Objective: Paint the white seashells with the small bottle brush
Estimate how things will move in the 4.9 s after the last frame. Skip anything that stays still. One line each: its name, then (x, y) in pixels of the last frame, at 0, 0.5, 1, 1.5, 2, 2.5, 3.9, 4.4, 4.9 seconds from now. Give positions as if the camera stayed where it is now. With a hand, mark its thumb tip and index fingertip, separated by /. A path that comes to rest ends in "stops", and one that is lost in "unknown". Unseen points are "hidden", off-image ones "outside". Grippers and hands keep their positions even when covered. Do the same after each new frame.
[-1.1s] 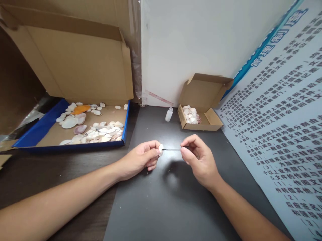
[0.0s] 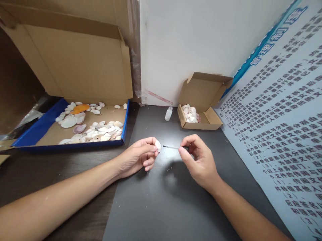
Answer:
white seashell: (158, 145) (159, 143) (158, 144) (157, 146) (157, 145) (158, 145) (161, 151) (159, 150) (159, 146)
small brush with black cap handle: (178, 148) (175, 150) (175, 149) (176, 149) (173, 152) stops
right hand: (178, 150)/(181, 150) (174, 152)/(179, 152) (176, 150)/(180, 150) (175, 152)/(178, 151) (171, 154)/(174, 152) (174, 155)/(177, 154) (176, 149)/(181, 150) (175, 151)/(179, 152) (174, 150)/(178, 151)

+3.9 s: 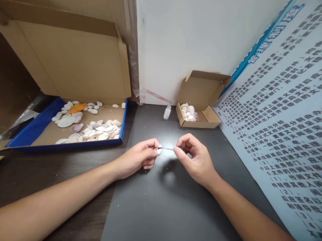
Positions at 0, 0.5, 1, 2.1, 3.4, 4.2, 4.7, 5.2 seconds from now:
white seashell: (159, 150) (158, 149) (157, 145) (159, 145) (170, 172) (157, 153) (162, 160) (162, 159)
small brush with black cap handle: (174, 149) (173, 150) (173, 149) (174, 152) (166, 152) hidden hidden hidden
left hand: (161, 152)/(155, 153) (161, 152)/(155, 153) (160, 147)/(156, 150) (161, 147)/(158, 150) (171, 176)/(169, 179) (161, 157)/(159, 158) (161, 161)/(159, 163) (162, 164)/(159, 163)
right hand: (174, 147)/(179, 148) (173, 150)/(178, 151) (173, 148)/(176, 149) (175, 151)/(179, 153) (165, 162)/(174, 159) unknown

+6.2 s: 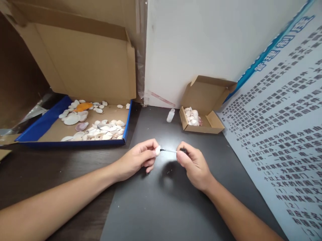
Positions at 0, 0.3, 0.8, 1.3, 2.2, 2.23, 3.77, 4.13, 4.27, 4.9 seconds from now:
white seashell: (157, 151) (159, 153) (160, 154) (162, 153) (160, 148) (160, 148) (121, 136) (103, 122) (99, 112) hidden
small brush with black cap handle: (177, 152) (177, 151) (181, 149) (180, 150) (176, 155) (177, 153) (175, 155) (175, 159) (176, 156) (175, 156)
left hand: (162, 152)/(156, 155) (162, 153)/(156, 157) (162, 154)/(157, 159) (165, 156)/(160, 158) (163, 151)/(157, 151) (163, 151)/(156, 151) (120, 138)/(120, 137) (104, 127)/(97, 130) (101, 117)/(98, 120) (116, 108)/(118, 106)
right hand: (178, 151)/(183, 161) (177, 152)/(183, 162) (177, 152)/(184, 162) (175, 152)/(183, 161) (175, 154)/(182, 164) (175, 154)/(182, 164) (174, 155)/(179, 164) (174, 159)/(180, 169) (175, 157)/(180, 166) (174, 156)/(179, 165)

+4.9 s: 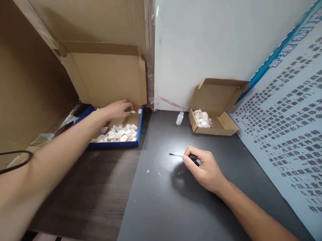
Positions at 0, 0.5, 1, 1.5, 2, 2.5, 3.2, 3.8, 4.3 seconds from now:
small brush with black cap handle: (185, 157) (185, 157) (185, 156) (185, 158) (194, 149) (206, 140) (220, 133) (212, 136) (209, 137)
small clear bottle: (180, 118) (180, 118) (180, 118) (180, 118) (180, 118) (180, 118) (186, 125) (195, 136) (194, 138)
left hand: (129, 113)/(131, 112) (140, 112)/(140, 111) (132, 113)/(133, 113) (140, 115)/(139, 114) unknown
right hand: (184, 156)/(189, 165) (184, 157)/(190, 166) (184, 157)/(190, 166) (184, 158)/(190, 167) (190, 149)/(199, 160) (203, 138)/(209, 149) (215, 130)/(220, 139) (208, 134)/(216, 141) (206, 136)/(212, 140)

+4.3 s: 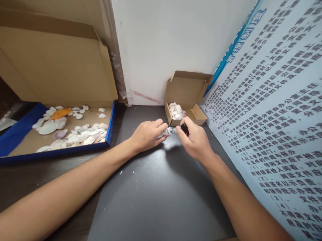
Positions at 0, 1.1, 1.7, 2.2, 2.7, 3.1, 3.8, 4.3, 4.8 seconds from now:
small brush with black cap handle: (180, 129) (180, 129) (181, 129) (184, 125) (188, 124) (177, 129) (169, 130) (160, 145) (158, 145)
small clear bottle: (168, 132) (168, 130) (166, 129) (165, 128) (161, 123) (156, 110) (153, 112) stops
small white seashell: hidden hidden hidden hidden hidden hidden (147, 131) (142, 144) (139, 145)
left hand: (167, 135)/(162, 132) (164, 131)/(161, 130) (163, 132)/(160, 129) (162, 131)/(159, 128) (161, 127)/(157, 125) (157, 114)/(154, 113) (148, 130)/(149, 129) (147, 145)/(142, 143) (145, 147)/(141, 149)
right hand: (177, 128)/(182, 131) (178, 125)/(184, 133) (179, 124)/(186, 132) (183, 121)/(188, 129) (187, 120)/(189, 129) (175, 129)/(177, 133) (169, 133)/(170, 138) (159, 145)/(161, 151) (157, 146)/(156, 149)

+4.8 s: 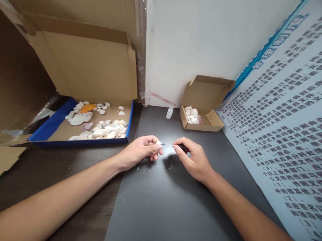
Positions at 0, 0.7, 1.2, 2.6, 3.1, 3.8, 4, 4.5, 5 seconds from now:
small brush with black cap handle: (176, 146) (175, 147) (176, 146) (179, 146) (179, 147) (176, 153) stops
small white seashell: (159, 144) (158, 147) (154, 146) (162, 147) (162, 148) (162, 152) stops
left hand: (164, 146)/(159, 148) (166, 151)/(159, 151) (158, 148)/(153, 150) (164, 152)/(158, 151) (164, 152)/(158, 151) (167, 154)/(160, 155) stops
right hand: (175, 147)/(173, 150) (175, 148)/(173, 150) (175, 148)/(174, 151) (177, 151)/(177, 154) (177, 150)/(177, 153) (177, 152)/(178, 156) (177, 153)/(179, 157) (177, 154)/(177, 158) (175, 151)/(180, 160)

